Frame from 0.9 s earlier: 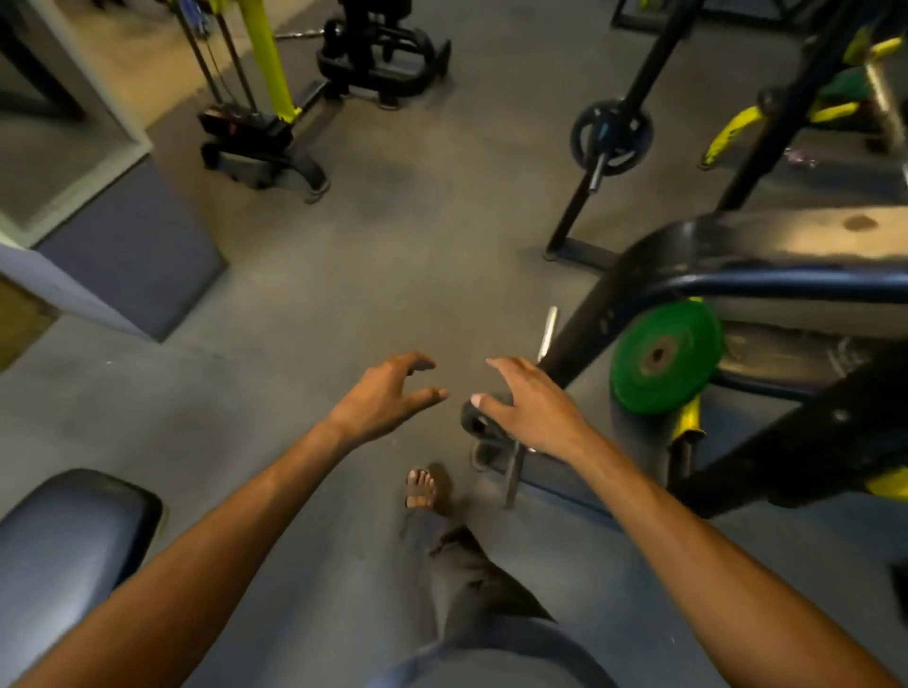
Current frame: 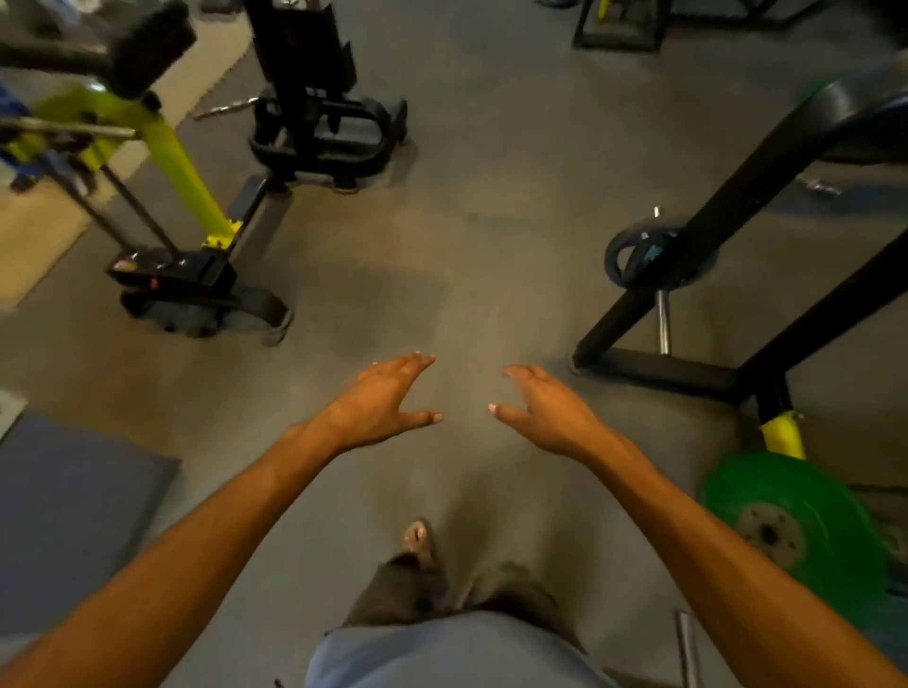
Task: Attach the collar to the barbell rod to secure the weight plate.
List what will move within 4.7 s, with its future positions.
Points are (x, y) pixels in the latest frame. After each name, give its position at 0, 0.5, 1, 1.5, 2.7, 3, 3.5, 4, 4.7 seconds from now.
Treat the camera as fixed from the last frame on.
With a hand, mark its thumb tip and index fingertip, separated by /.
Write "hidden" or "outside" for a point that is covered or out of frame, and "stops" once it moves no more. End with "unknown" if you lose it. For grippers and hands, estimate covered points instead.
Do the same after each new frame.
left hand: (439, 416)/(428, 353) (542, 178)/(542, 153) (633, 62)/(635, 53) (754, 6)/(767, 6) outside outside outside outside outside
right hand: (488, 406)/(505, 367) (576, 171)/(590, 164) (666, 72)/(678, 75) (780, 15)/(800, 23) outside outside outside outside outside

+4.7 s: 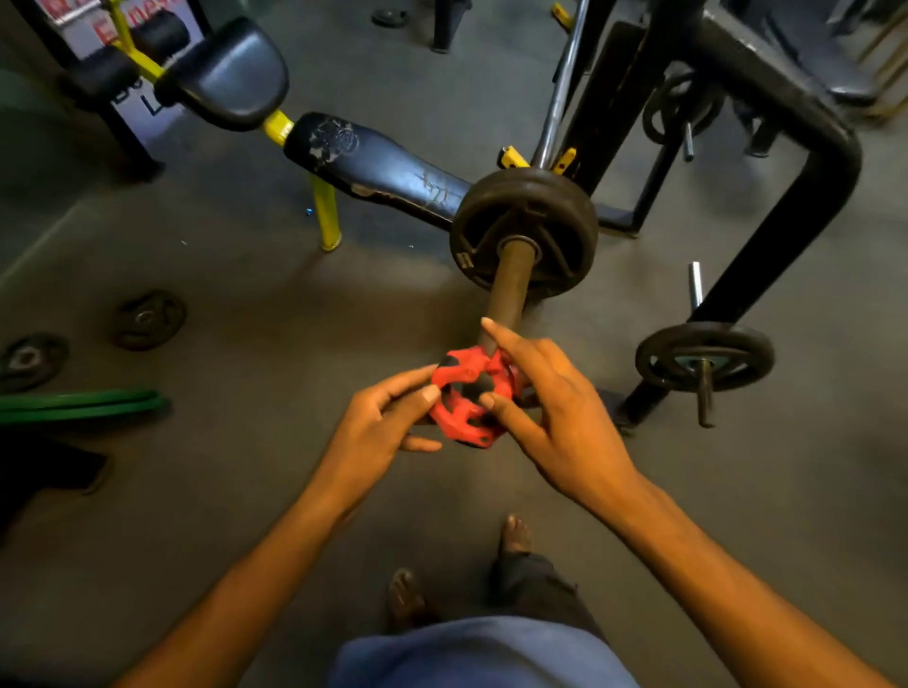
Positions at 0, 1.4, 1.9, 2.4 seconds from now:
red barbell collar: (474, 396) (498, 349) (534, 261) (534, 259)
left hand: (435, 392)/(439, 366) (466, 359)/(476, 364) (508, 261)/(515, 280) (506, 260)/(507, 279)
right hand: (488, 399)/(496, 320) (526, 367)/(514, 369) (552, 268)/(533, 274) (559, 263)/(521, 278)

